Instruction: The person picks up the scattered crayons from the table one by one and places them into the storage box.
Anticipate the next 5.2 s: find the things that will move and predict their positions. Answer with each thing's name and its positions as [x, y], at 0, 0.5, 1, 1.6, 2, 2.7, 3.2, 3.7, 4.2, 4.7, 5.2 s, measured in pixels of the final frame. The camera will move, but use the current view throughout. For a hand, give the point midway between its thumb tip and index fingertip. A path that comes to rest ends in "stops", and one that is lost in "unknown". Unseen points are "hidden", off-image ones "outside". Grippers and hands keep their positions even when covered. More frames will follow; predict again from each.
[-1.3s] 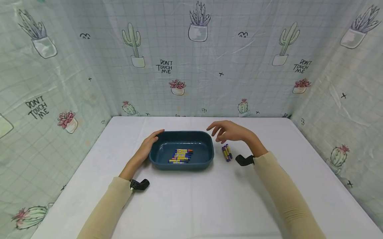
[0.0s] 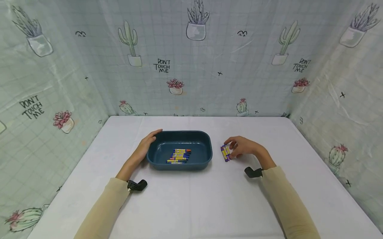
blue crayon with yellow wrapper: [228, 150] [228, 148] [228, 148] [230, 144] [228, 142] [228, 139] [225, 139] [222, 136] [215, 133] [199, 133] [188, 137]
right hand: [226, 151] [226, 149] [226, 148] [228, 144] [228, 142] [226, 140] [224, 140] [221, 137] [212, 135] [195, 133] [185, 137]

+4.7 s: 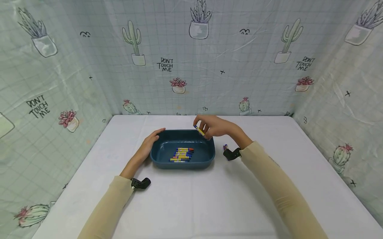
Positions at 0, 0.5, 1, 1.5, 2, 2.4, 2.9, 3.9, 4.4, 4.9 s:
blue crayon with yellow wrapper: [201, 132] [190, 136] [184, 138] [183, 141] [183, 145] stops
right hand: [198, 132] [188, 136] [182, 137] [181, 141] [178, 143] [178, 145] [179, 146] [180, 144] [190, 135] [209, 133]

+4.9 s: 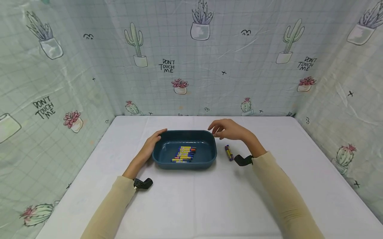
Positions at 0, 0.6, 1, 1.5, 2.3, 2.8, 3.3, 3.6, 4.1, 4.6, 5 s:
right hand: [210, 133] [227, 138] [229, 147] [229, 150] [228, 149] [228, 149] [228, 147] stops

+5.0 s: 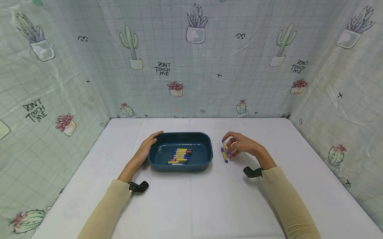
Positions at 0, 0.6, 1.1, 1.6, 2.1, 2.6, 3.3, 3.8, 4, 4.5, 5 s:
light purple crayon with yellow wrapper: [226, 148] [224, 146] [223, 143] [216, 134] [201, 133] [186, 139] [184, 146] stops
right hand: [224, 146] [222, 145] [221, 141] [213, 133] [197, 132] [183, 138] [177, 145] [177, 146] [177, 146] [187, 137] [209, 134]

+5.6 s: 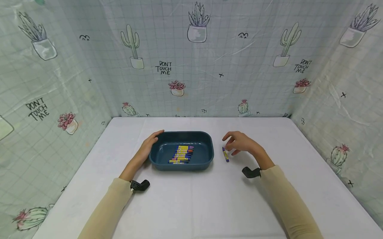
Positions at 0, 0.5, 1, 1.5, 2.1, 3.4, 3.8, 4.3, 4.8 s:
dark purple crayon with yellow wrapper: [226, 155] [226, 154] [226, 154] [226, 153] [224, 150] [197, 135] [188, 139] [185, 143] [184, 145]
right hand: [223, 144] [222, 151] [222, 153] [222, 152] [222, 147] [194, 134] [185, 139] [181, 142] [180, 143]

